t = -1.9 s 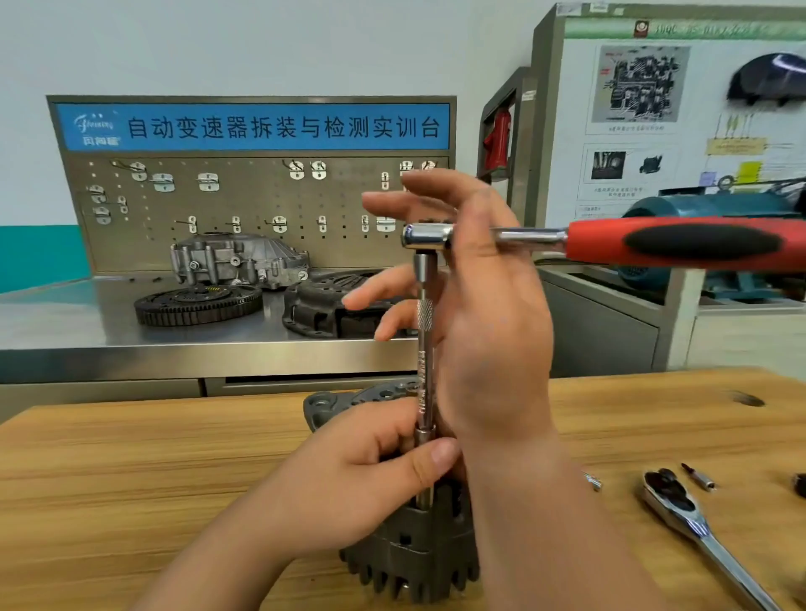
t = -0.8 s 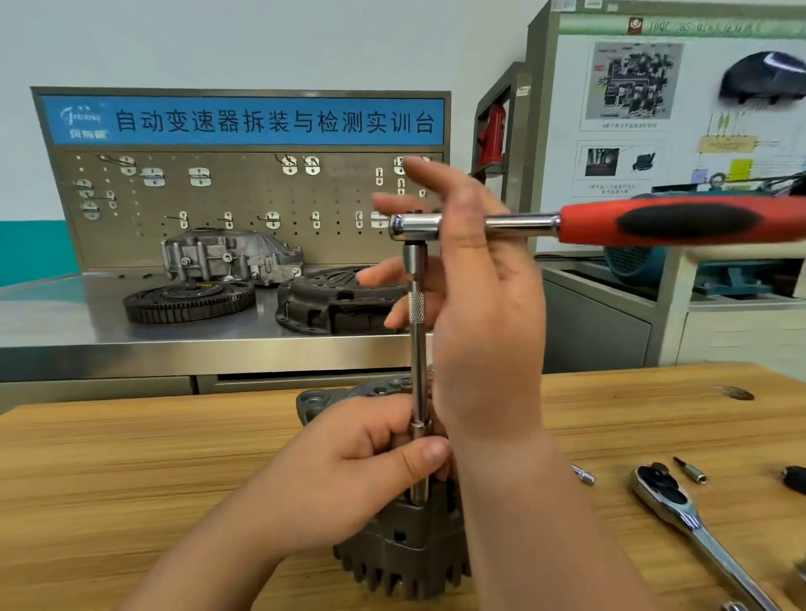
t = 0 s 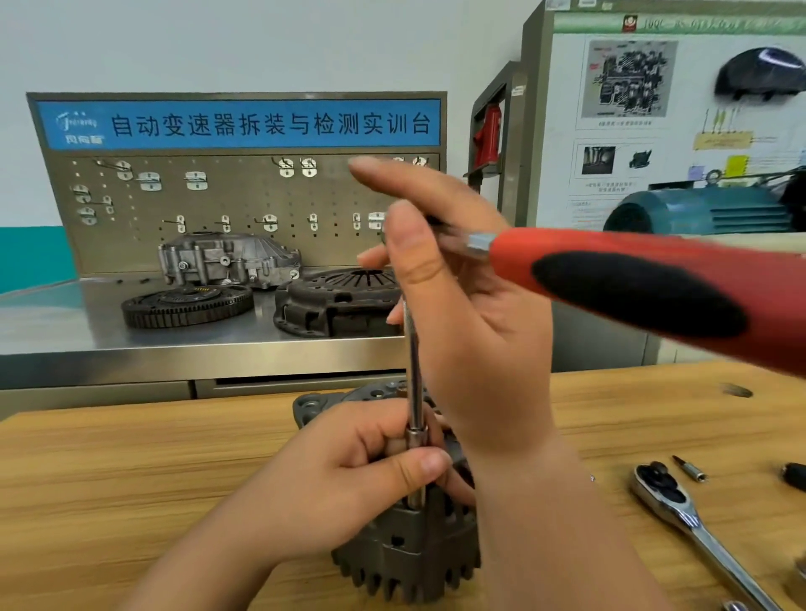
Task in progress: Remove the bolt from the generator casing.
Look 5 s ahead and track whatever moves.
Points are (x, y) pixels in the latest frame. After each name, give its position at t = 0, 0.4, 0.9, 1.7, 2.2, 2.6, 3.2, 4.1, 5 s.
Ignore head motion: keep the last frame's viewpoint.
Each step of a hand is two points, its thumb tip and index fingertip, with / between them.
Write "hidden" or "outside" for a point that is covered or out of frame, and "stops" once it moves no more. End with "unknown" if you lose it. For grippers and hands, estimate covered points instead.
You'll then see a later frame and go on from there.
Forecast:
red-handled ratchet wrench with extension and socket: (501, 251) (506, 238) (526, 233) (558, 237) (481, 254) (534, 230) (528, 237) (553, 228) (417, 253)
left hand: (443, 447)/(496, 442) (442, 440)/(481, 444) (451, 435)/(475, 452) (453, 431)/(473, 450) (444, 440)/(467, 465) (449, 421)/(466, 445) (454, 420)/(471, 445) (443, 432)/(463, 435) (448, 434)/(455, 453)
right hand: (391, 208)/(366, 152) (459, 196)/(356, 206) (409, 201)/(359, 167) (469, 184)/(357, 187) (373, 195)/(338, 146) (462, 182)/(357, 192) (480, 193)/(360, 188) (429, 182)/(381, 129) (355, 214)/(316, 155)

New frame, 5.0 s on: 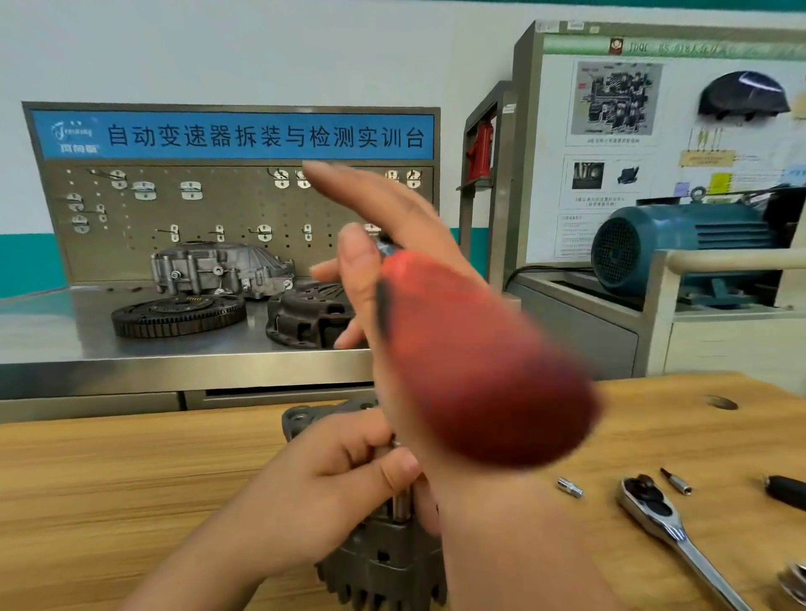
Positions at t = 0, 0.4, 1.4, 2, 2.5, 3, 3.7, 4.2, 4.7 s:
red-handled ratchet wrench with extension and socket: (403, 271) (523, 246) (449, 271) (407, 282) (535, 254) (559, 255) (539, 251) (469, 269) (501, 264)
left hand: (433, 448)/(441, 467) (426, 430)/(444, 450) (433, 436)/(462, 463) (438, 457)/(454, 470) (427, 426)/(455, 443) (426, 424)/(458, 432) (423, 419)/(456, 447) (426, 429)/(463, 440) (437, 430)/(463, 449)
right hand: (341, 234)/(305, 177) (437, 213)/(349, 202) (363, 222)/(339, 157) (353, 232)/(328, 141) (451, 206)/(388, 175) (460, 205)/(387, 174) (455, 208)/(374, 168) (364, 211)/(338, 138) (378, 225)/(367, 130)

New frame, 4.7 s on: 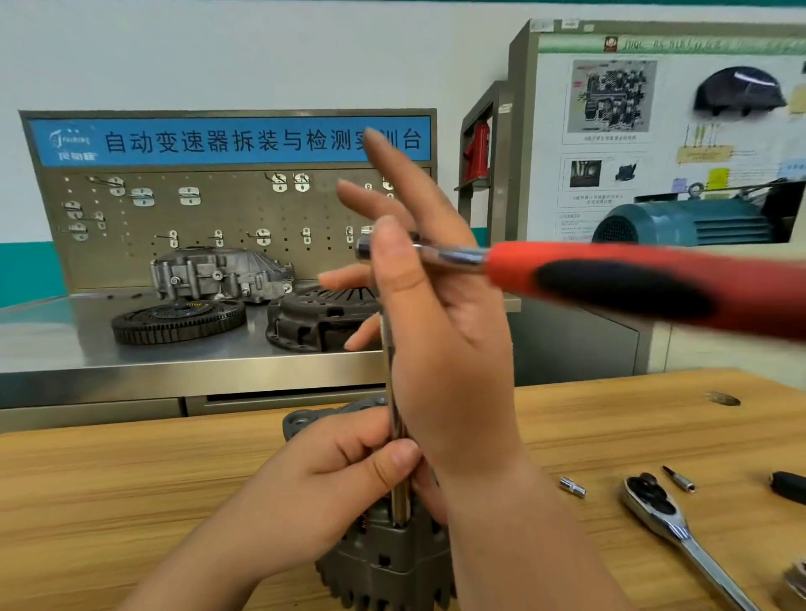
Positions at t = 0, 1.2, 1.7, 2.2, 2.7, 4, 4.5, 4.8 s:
red-handled ratchet wrench with extension and socket: (497, 266) (519, 247) (535, 251) (462, 286) (532, 244) (507, 241) (528, 256) (527, 240)
left hand: (437, 432)/(464, 451) (428, 425)/(446, 464) (420, 423)/(446, 448) (416, 411)/(465, 385) (425, 434)/(455, 443) (428, 436)/(456, 457) (425, 426)/(453, 453) (425, 441)/(460, 436)
right hand: (373, 229)/(361, 134) (425, 213)/(339, 211) (432, 208)/(346, 184) (365, 218)/(323, 162) (413, 201)/(367, 152) (451, 201)/(351, 176) (466, 207)/(355, 198) (407, 200)/(365, 156)

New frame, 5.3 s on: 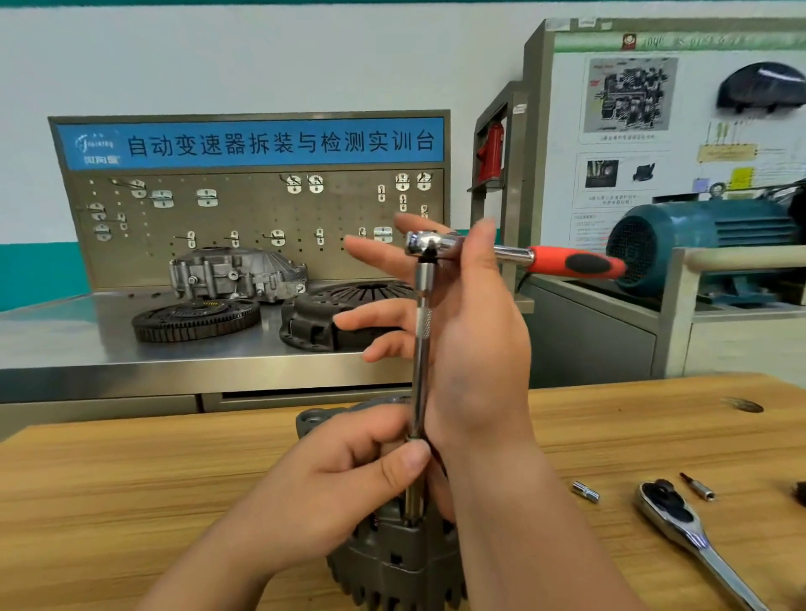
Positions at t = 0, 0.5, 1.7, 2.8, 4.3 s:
red-handled ratchet wrench with extension and socket: (536, 259) (493, 252) (542, 244) (559, 250) (528, 257)
right hand: (478, 206)/(381, 216) (388, 231)/(374, 162) (418, 214)/(386, 166) (466, 206)/(409, 169) (468, 218)/(378, 214)

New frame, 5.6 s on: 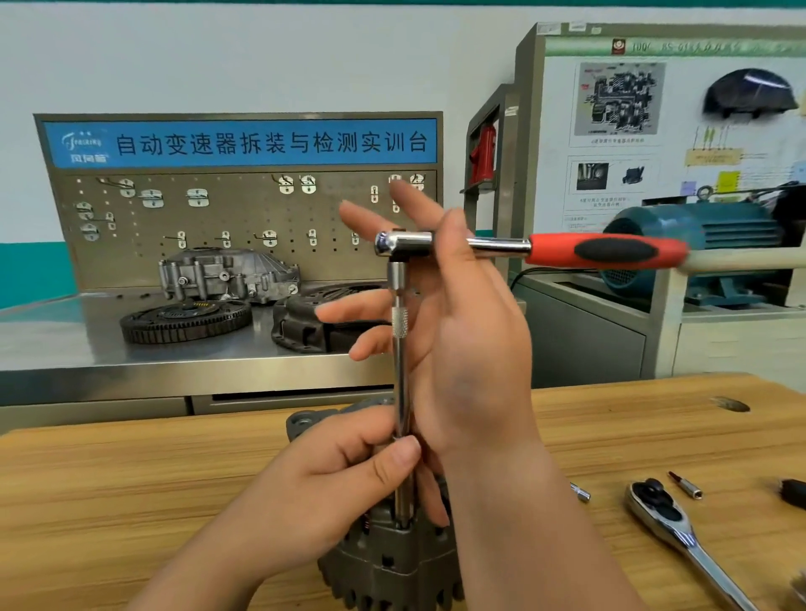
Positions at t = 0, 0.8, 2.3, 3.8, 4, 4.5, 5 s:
red-handled ratchet wrench with extension and socket: (535, 249) (521, 250) (501, 235) (468, 239) (520, 250) (484, 237) (485, 242)
right hand: (438, 205)/(376, 181) (446, 214)/(362, 200) (392, 217)/(373, 153) (387, 217)/(364, 142) (454, 209)/(370, 180) (381, 217)/(357, 147) (385, 224)/(372, 154)

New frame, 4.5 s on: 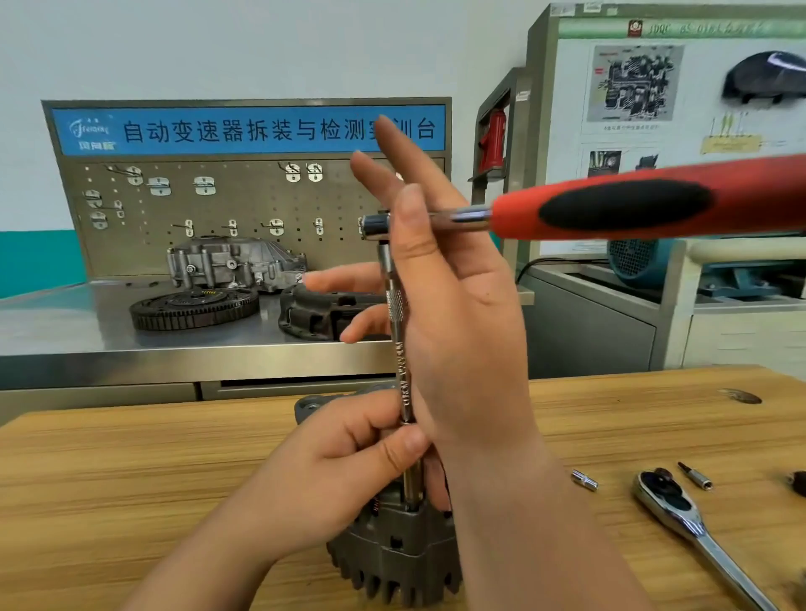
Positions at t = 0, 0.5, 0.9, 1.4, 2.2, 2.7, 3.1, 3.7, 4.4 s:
red-handled ratchet wrench with extension and socket: (501, 215) (502, 221) (532, 233) (552, 224) (552, 231) (564, 222) (541, 218) (554, 221) (542, 214)
right hand: (395, 193)/(371, 120) (398, 201)/(386, 127) (458, 197)/(379, 193) (447, 201)/(411, 154) (468, 197)/(409, 167) (457, 191)/(406, 145) (419, 194)/(397, 130) (438, 192)/(406, 141) (422, 189)/(384, 150)

